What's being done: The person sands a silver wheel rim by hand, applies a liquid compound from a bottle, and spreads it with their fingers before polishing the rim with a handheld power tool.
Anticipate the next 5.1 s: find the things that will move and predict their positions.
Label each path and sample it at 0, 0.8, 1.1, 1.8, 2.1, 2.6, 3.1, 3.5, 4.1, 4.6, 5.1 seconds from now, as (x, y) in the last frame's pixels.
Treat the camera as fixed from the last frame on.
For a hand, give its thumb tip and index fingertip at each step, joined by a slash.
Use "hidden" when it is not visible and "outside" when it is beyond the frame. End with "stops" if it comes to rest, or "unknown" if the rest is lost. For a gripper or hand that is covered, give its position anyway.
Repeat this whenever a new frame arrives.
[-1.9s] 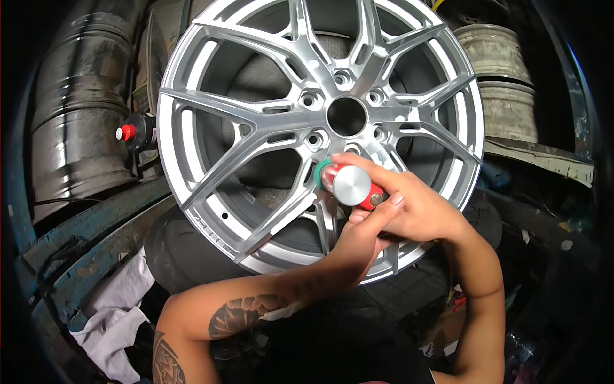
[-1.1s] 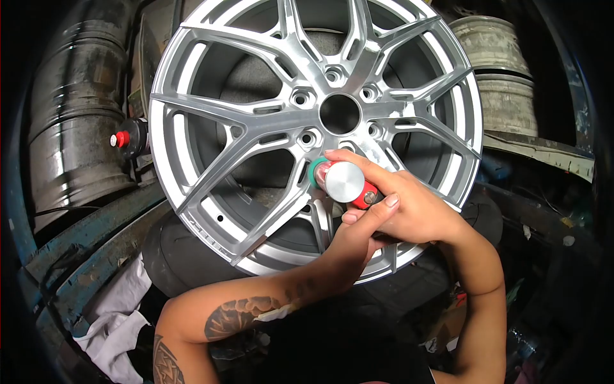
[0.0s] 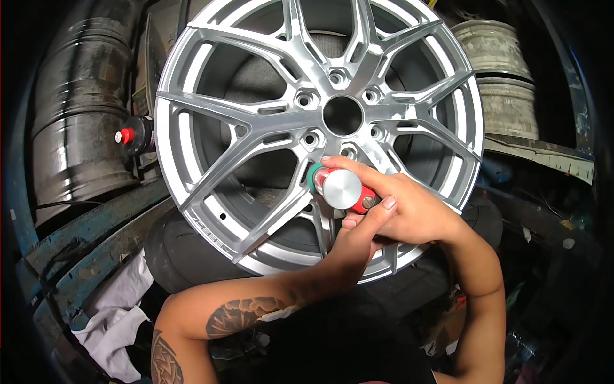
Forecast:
red pneumatic polisher with green pad: (347, 191) (347, 186) (350, 184) (358, 171) (353, 183) (355, 184) (356, 162) (352, 190) (352, 181) (351, 194) (367, 147)
left hand: (386, 197)/(396, 195) (375, 190)/(392, 190) (377, 191)/(391, 189) (391, 183)/(398, 187) (390, 195)/(399, 196) (389, 196)/(396, 199) (389, 178)/(397, 180) (389, 200)/(395, 200) (390, 190)/(401, 199) (389, 197)/(400, 200) (393, 168)/(411, 188)
right hand: (348, 222)/(327, 162) (347, 220)/(327, 154) (349, 219)/(332, 153) (354, 205)/(343, 140) (350, 213)/(334, 149) (352, 216)/(338, 154) (351, 196)/(341, 135) (351, 219)/(331, 156) (348, 214)/(331, 150) (351, 220)/(329, 160) (358, 180)/(355, 124)

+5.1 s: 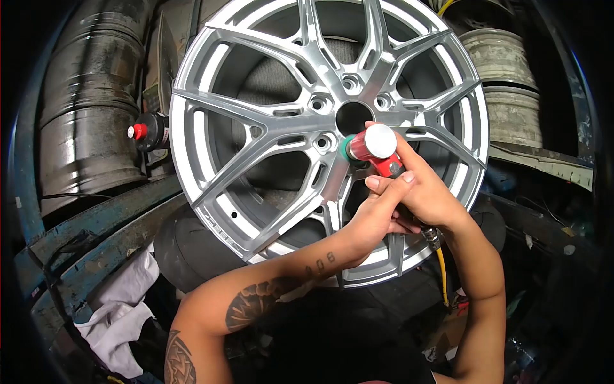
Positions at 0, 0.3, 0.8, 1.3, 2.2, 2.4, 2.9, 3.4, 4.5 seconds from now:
red pneumatic polisher with green pad: (379, 152) (364, 183) (368, 163) (373, 152) (357, 197) (358, 202) (369, 180) (360, 191) (357, 184)
left hand: (403, 173)/(419, 193) (398, 200)/(416, 215) (399, 182)/(417, 204) (399, 174)/(413, 201) (394, 213)/(410, 228) (395, 218)/(410, 236) (404, 199)/(414, 221) (395, 209)/(412, 230) (394, 204)/(411, 225)
right hand: (370, 183)/(368, 129) (360, 217)/(346, 156) (362, 197)/(354, 140) (363, 185)/(360, 130) (359, 222)/(340, 165) (360, 233)/(338, 175) (366, 211)/(354, 149) (362, 218)/(349, 159) (360, 218)/(345, 158)

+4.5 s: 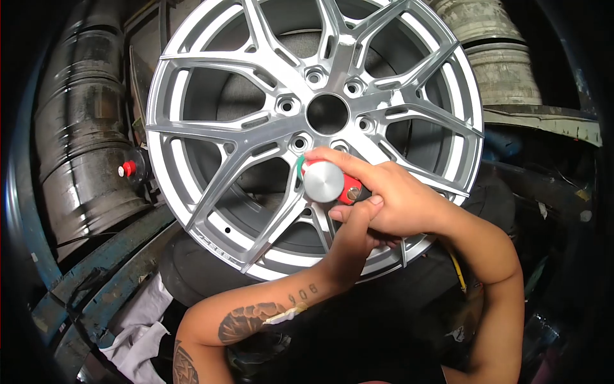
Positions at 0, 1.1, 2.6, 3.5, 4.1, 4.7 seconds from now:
red pneumatic polisher with green pad: (331, 183) (335, 199) (335, 199) (338, 199) (333, 201) (339, 193)
left hand: (375, 198)/(401, 216) (379, 207)/(402, 225) (383, 209)/(399, 234) (385, 210)/(403, 231) (381, 209)/(398, 231) (383, 208)/(407, 231)
right hand: (339, 218)/(313, 159) (337, 230)/(310, 173) (333, 230)/(305, 169) (335, 235)/(309, 172) (331, 232)/(303, 172) (337, 230)/(316, 174)

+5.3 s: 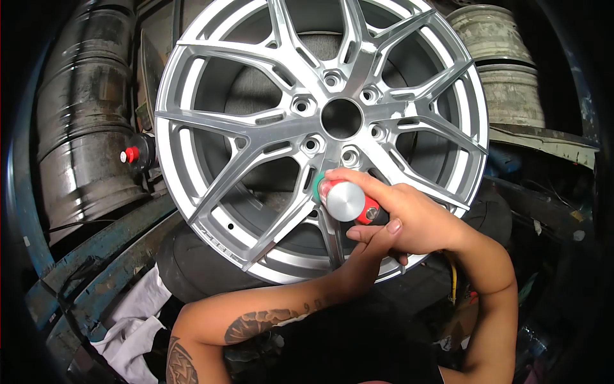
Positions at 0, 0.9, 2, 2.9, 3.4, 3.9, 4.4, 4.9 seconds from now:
red pneumatic polisher with green pad: (351, 204) (357, 174) (353, 203) (353, 196) (357, 174) (360, 171) (357, 162) (360, 147)
left hand: (397, 218)/(410, 245) (395, 196)/(415, 210) (397, 218)/(408, 249) (397, 213)/(412, 237) (397, 196)/(410, 222) (399, 194)/(413, 219) (393, 179)/(408, 192) (389, 167)/(407, 193)
right hand: (356, 230)/(333, 171) (352, 210)/(340, 146) (357, 236)/(335, 175) (349, 226)/(333, 163) (350, 209)/(341, 144) (352, 202)/(346, 137) (350, 197)/(339, 138) (351, 182)/(345, 126)

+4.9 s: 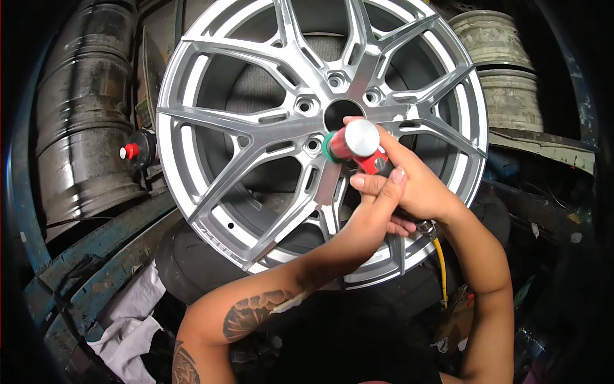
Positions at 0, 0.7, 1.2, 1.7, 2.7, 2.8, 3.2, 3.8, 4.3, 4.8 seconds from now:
red pneumatic polisher with green pad: (364, 148) (360, 151) (359, 171) (349, 201) (362, 200) (365, 196) (362, 207) (359, 211) (359, 216) (354, 209)
left hand: (392, 168)/(408, 194) (389, 169)/(417, 200) (393, 189)/(418, 221) (391, 215)/(412, 245) (406, 218)/(426, 251) (408, 216)/(423, 249) (392, 218)/(415, 221) (390, 227)/(414, 221) (390, 225)/(412, 223) (387, 218)/(409, 218)
right hand: (354, 183)/(349, 127) (354, 186)/(347, 127) (356, 206)/(342, 144) (356, 231)/(330, 175) (361, 239)/(345, 177) (361, 236)/(347, 173) (358, 241)/(341, 186) (353, 247)/(341, 192) (346, 253)/(334, 192) (346, 242)/(339, 180)

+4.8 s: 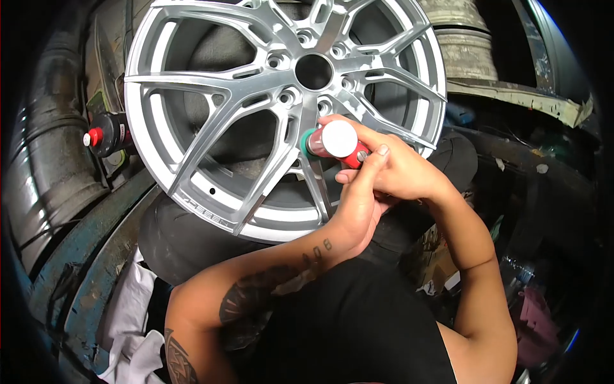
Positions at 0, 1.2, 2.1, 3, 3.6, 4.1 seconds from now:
red pneumatic polisher with green pad: (342, 145) (346, 156) (344, 155) (353, 173) (347, 156) (336, 138)
left hand: (376, 147)/(389, 152) (382, 158)/(397, 157) (384, 159)/(398, 158) (393, 178)/(404, 185) (386, 156)/(396, 165) (375, 141)/(388, 149)
right hand: (341, 176)/(325, 119) (351, 186)/(332, 135) (345, 186)/(329, 131) (354, 205)/(335, 152) (351, 191)/(331, 137) (343, 173)/(323, 119)

